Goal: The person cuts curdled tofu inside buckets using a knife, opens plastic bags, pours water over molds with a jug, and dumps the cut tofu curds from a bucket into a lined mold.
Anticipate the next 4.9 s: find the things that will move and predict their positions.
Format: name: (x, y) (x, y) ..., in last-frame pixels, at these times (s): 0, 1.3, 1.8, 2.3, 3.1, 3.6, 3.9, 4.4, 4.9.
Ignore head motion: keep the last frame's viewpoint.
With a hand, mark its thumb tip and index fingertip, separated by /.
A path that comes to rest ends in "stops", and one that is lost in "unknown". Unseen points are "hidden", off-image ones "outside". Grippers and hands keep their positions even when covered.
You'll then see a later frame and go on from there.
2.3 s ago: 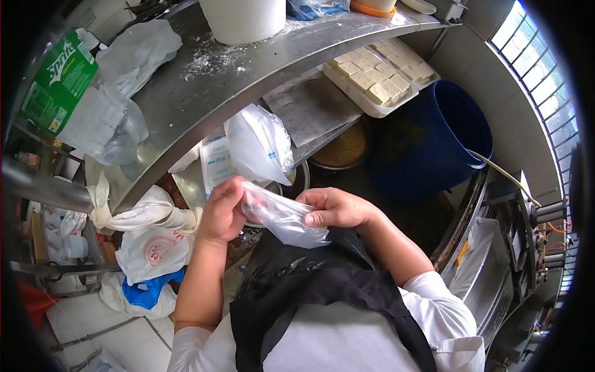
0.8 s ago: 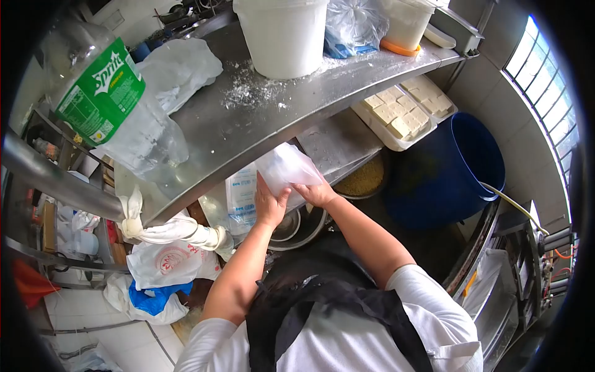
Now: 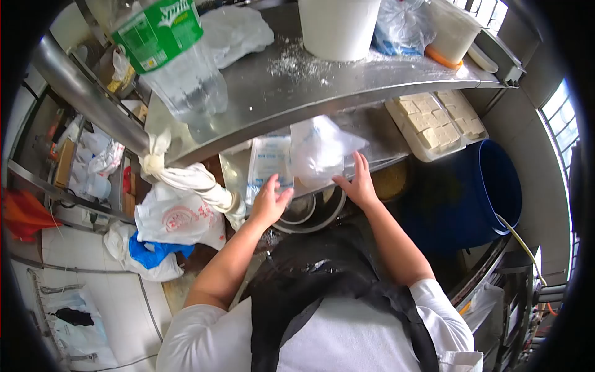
clear plastic bag: hidden hidden (249, 194) (285, 212) (310, 228) (317, 196) (309, 203) (335, 223) (333, 229)
left hand: (290, 189)/(275, 173) (259, 187)/(257, 188) (230, 181)/(230, 182) (243, 179)/(245, 182) (301, 201)/(308, 185) (294, 200)/(292, 201) (263, 176)/(264, 179) (318, 233)/(314, 229) (305, 222)/(307, 227)
right hand: (338, 174)/(353, 153) (309, 225)/(310, 219) (277, 228)/(270, 201) (315, 234)/(311, 207) (336, 221)/(326, 213) (332, 214)/(338, 205) (342, 206)/(343, 207) (346, 203)/(352, 206) (371, 192)/(357, 197)

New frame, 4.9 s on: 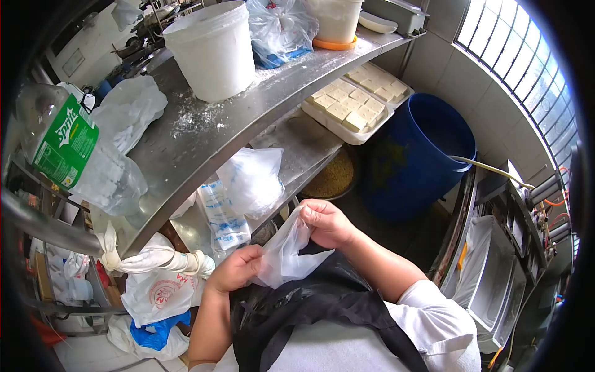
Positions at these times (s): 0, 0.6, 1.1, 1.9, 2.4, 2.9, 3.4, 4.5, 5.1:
clear plastic bag: (288, 253) (256, 196) (248, 187) (252, 175) (253, 172) (248, 167) (249, 170) (252, 198) hidden
left hand: (262, 256)/(267, 260) (213, 175)/(217, 174) (233, 186)/(233, 187) (262, 195)/(235, 174) (262, 197)/(235, 178) (257, 191)/(226, 184) (255, 191)/(230, 178) (294, 215)/(273, 197) outside
right hand: (306, 205)/(295, 216) (281, 163)/(280, 171) (266, 167)/(266, 171) (256, 192)/(260, 165) (255, 206)/(259, 165) (269, 193)/(276, 161) (357, 242)/(355, 234) (373, 355)/(374, 346) outside

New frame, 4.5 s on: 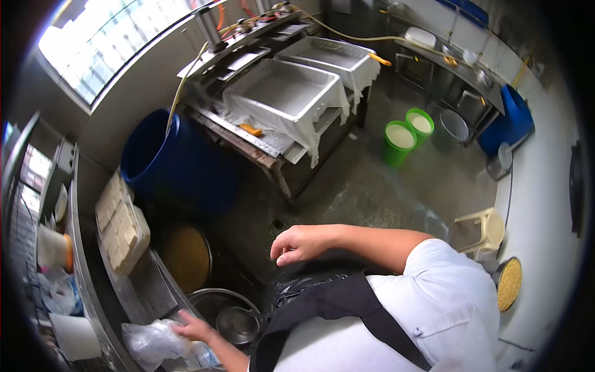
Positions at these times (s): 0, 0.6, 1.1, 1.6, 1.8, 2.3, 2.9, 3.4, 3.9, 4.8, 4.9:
knife with yellow handle: (374, 57) (374, 57) (374, 57) (374, 57) (374, 57) (374, 57) (378, 48) (398, 46) (429, 91) (441, 106) (440, 109)
left hand: (179, 309)/(169, 322) (389, 242)/(382, 224) (411, 174)/(405, 170) (399, 110)/(399, 115) (418, 106)/(417, 111) (381, 62)/(381, 78) (377, 51)/(381, 54) (411, 58)/(408, 59) (430, 95)/(430, 98) (445, 109)/(443, 111) (445, 113)/(443, 115)
right hand: (281, 261)/(278, 256) (424, 242)/(414, 238) (448, 183)/(443, 178) (462, 136)/(457, 133) (473, 131)/(468, 128) (491, 113)/(488, 115) (479, 93)/(477, 95) (461, 76)/(459, 78) (448, 76)/(445, 74) stops

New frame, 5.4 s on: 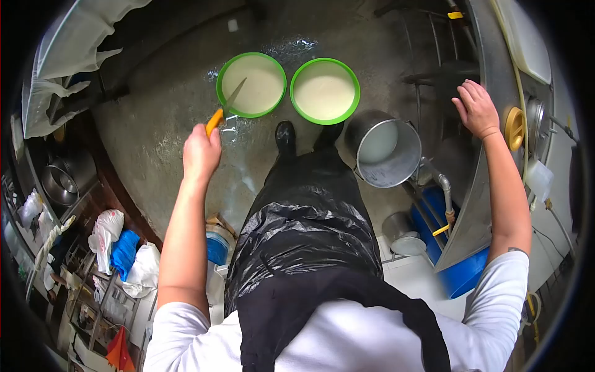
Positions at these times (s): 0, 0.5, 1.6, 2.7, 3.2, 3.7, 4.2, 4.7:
knife with yellow handle: (226, 104) (229, 75) (246, 105) (249, 104) (235, 75) (238, 80) (228, 70) hidden
left hand: (216, 127)/(207, 131) (219, 83)/(212, 87) (239, 105)/(237, 105) (238, 111)/(238, 109) (235, 77)/(231, 79) (224, 91)/(225, 87) (212, 74)/(215, 72) (254, 82)/(253, 83)

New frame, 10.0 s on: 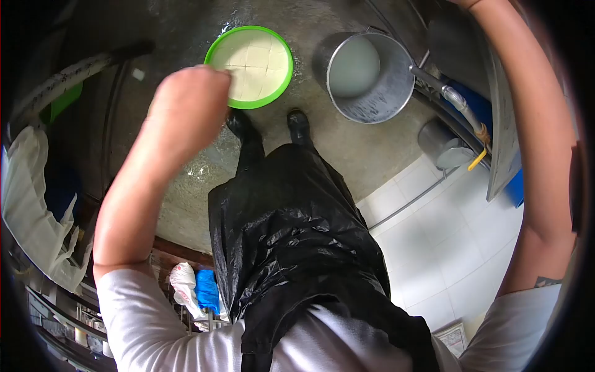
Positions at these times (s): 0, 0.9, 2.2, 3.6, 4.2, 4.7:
left hand: (206, 91)/(220, 78) (128, 161)/(128, 139) (212, 240)/(211, 242) (145, 322)/(145, 317) (118, 307)/(120, 305) (86, 291)/(87, 289)
right hand: outside outside outside (119, 291)/(117, 284) (95, 297)/(93, 289) (95, 293)/(90, 283)

